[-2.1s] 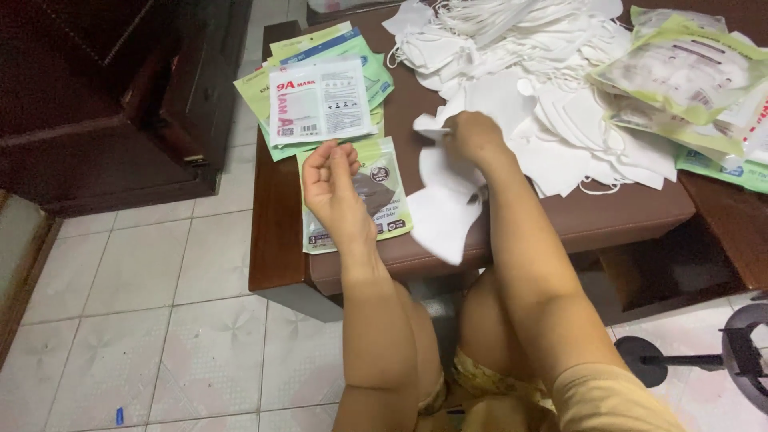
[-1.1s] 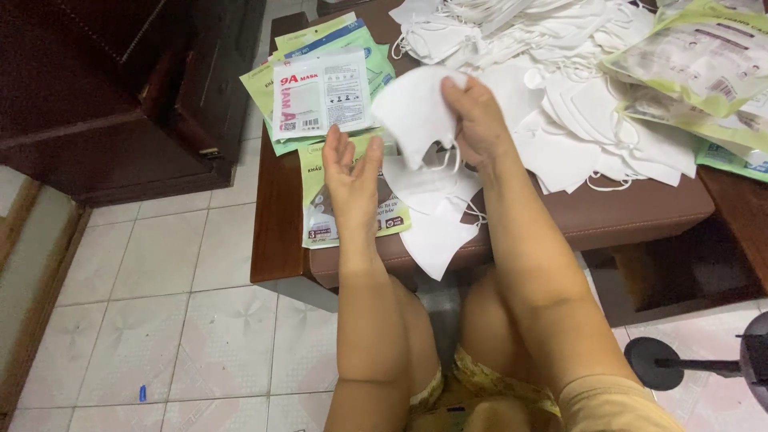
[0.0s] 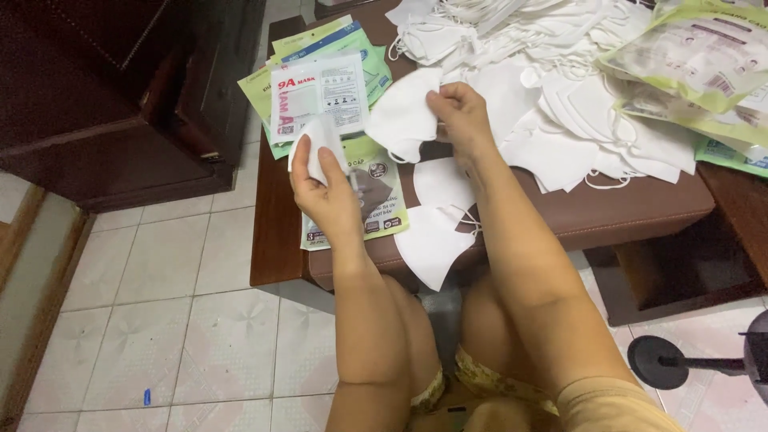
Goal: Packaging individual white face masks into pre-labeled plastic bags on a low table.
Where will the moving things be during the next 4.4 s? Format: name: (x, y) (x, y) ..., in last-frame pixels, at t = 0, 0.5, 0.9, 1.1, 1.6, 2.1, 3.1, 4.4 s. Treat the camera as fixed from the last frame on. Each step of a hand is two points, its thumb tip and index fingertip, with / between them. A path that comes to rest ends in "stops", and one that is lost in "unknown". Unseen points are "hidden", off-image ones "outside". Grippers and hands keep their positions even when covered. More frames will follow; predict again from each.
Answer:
white folded face mask: (442, 184) (442, 184) (439, 191) (424, 140) (409, 133) (419, 127) hidden hidden
left hand: (327, 152)/(307, 137) (333, 155)/(330, 138) (339, 161)/(345, 144) (337, 168)/(344, 150) (343, 150)/(338, 148) (346, 149)/(342, 148) (325, 163)/(319, 145) (337, 157)/(321, 140)
right hand: (432, 95)/(435, 98) (400, 153)/(407, 140) (423, 171)/(427, 161) (435, 108)/(443, 102) (435, 87)/(440, 84) (438, 87)/(433, 87) (412, 219)/(405, 200) (406, 128)/(416, 115)

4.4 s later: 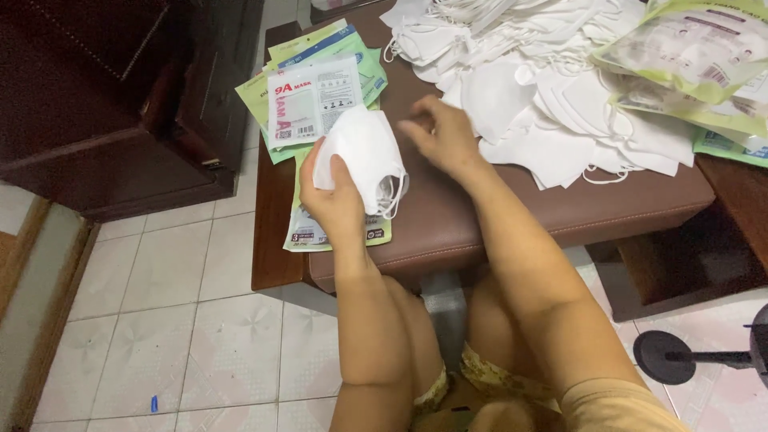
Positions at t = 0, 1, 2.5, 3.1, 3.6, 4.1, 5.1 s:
stack of white face masks: (362, 156) (372, 161) (369, 160) (366, 162) (361, 164) (354, 163) (355, 140)
white folded face mask: hidden hidden (434, 147) (433, 136) (422, 121) (421, 91) hidden
left hand: (337, 157)/(320, 140) (348, 157)/(327, 136) (347, 158)/(326, 139) (345, 159)/(324, 141) (340, 161)/(320, 142) (331, 162)/(311, 145) (345, 159)/(338, 142)
right hand: (405, 127)/(414, 114) (481, 126)/(478, 114) (440, 160)/(446, 122) (450, 105)/(454, 105) (439, 110)/(443, 104) (434, 99)/(439, 96) (412, 104)/(418, 102)

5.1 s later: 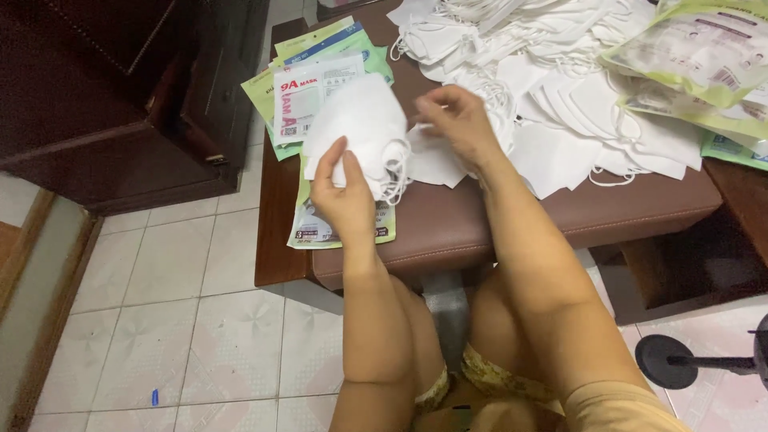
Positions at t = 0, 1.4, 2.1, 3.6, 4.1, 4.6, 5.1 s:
stack of white face masks: (360, 138) (364, 141) (363, 141) (369, 145) (372, 146) (366, 146) (382, 148)
left hand: (349, 157)/(343, 140) (350, 151)/(348, 145) (348, 160)/(349, 142) (355, 153)/(361, 165) (350, 157)/(328, 126) (354, 160)/(351, 141) (407, 165)/(386, 140)
right hand: (417, 102)/(423, 99) (415, 123)/(425, 102) (464, 120)/(465, 106) (460, 153)/(455, 119) (469, 136)/(467, 128) (479, 113)/(475, 109) (406, 123)/(399, 105)

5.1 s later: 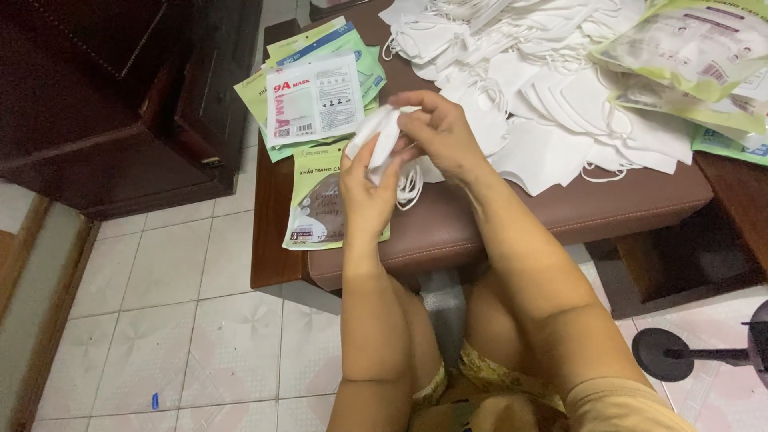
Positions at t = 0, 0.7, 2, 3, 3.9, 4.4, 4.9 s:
stack of white face masks: (378, 144) (368, 143) (366, 144) (367, 141) (368, 139) (349, 140) (348, 134)
white folded face mask: hidden (445, 124) (432, 108) hidden hidden hidden hidden
white folded face mask: hidden hidden hidden (437, 124) (373, 113) hidden hidden
left hand: (404, 161)/(382, 136) (354, 151)/(350, 146) (349, 152)/(342, 136) (340, 144)/(341, 139) (356, 138)/(354, 141) (321, 146)/(308, 158) (334, 146)/(313, 140)
right hand: (402, 119)/(395, 100) (470, 141)/(460, 133) (434, 105)/(437, 111) (451, 142)/(442, 128) (395, 122)/(394, 99) (385, 133)/(385, 149) (372, 150)/(360, 121)

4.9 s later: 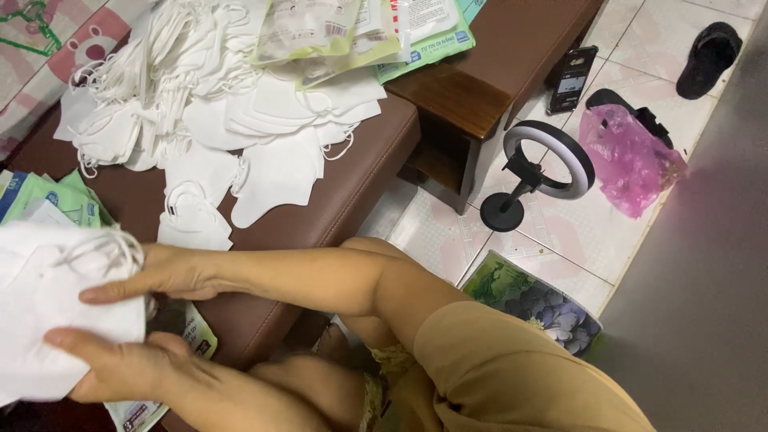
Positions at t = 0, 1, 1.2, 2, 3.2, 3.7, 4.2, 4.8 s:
stack of white face masks: (66, 306) (150, 267) (150, 266) (128, 264) (153, 267) (103, 278) (138, 281) (102, 298)
left hand: (50, 337)/(30, 343) (185, 289)/(117, 285) (192, 269)/(104, 270) (165, 272)/(56, 297) (174, 274)/(157, 272) (96, 288)/(62, 296) (121, 280)/(86, 284) (65, 306)/(58, 298)
right hand: (102, 304)/(78, 277) (202, 270)/(163, 246) (187, 273)/(163, 251) (191, 269)/(138, 220) (185, 276)/(170, 251) (148, 272)/(146, 256) (170, 279)/(154, 263) (136, 257)/(109, 246)

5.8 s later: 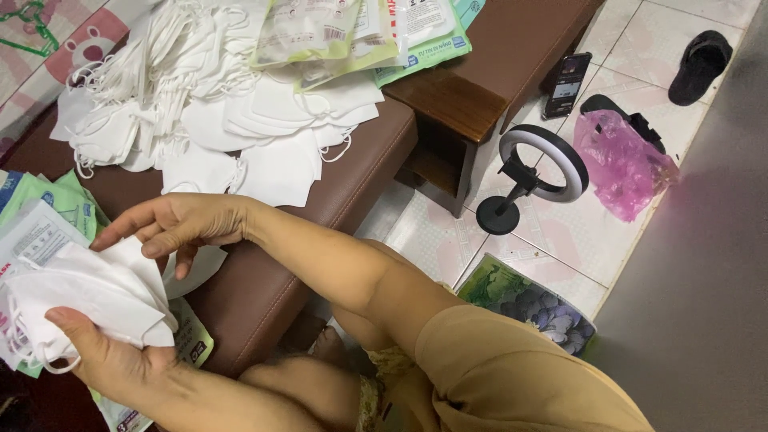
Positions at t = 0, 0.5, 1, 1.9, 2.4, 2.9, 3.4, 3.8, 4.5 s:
stack of white face masks: (90, 300) (99, 282) (129, 261) (110, 267) (112, 267) (116, 266) stops
left hand: (54, 321)/(46, 298) (65, 296)/(66, 270) (86, 276)/(112, 241) (67, 282)/(97, 244) (72, 279)/(100, 244) (68, 282)/(102, 243) (69, 280)/(103, 242) (76, 277)/(104, 242) (76, 276)/(104, 241)
right hand: (148, 260)/(100, 243) (134, 249)/(101, 231) (143, 230)/(137, 225) (128, 247)/(126, 240) (122, 247)/(102, 239) (124, 250)/(103, 240) (117, 244)/(116, 245) (123, 235)/(113, 233) (130, 238)/(104, 235)

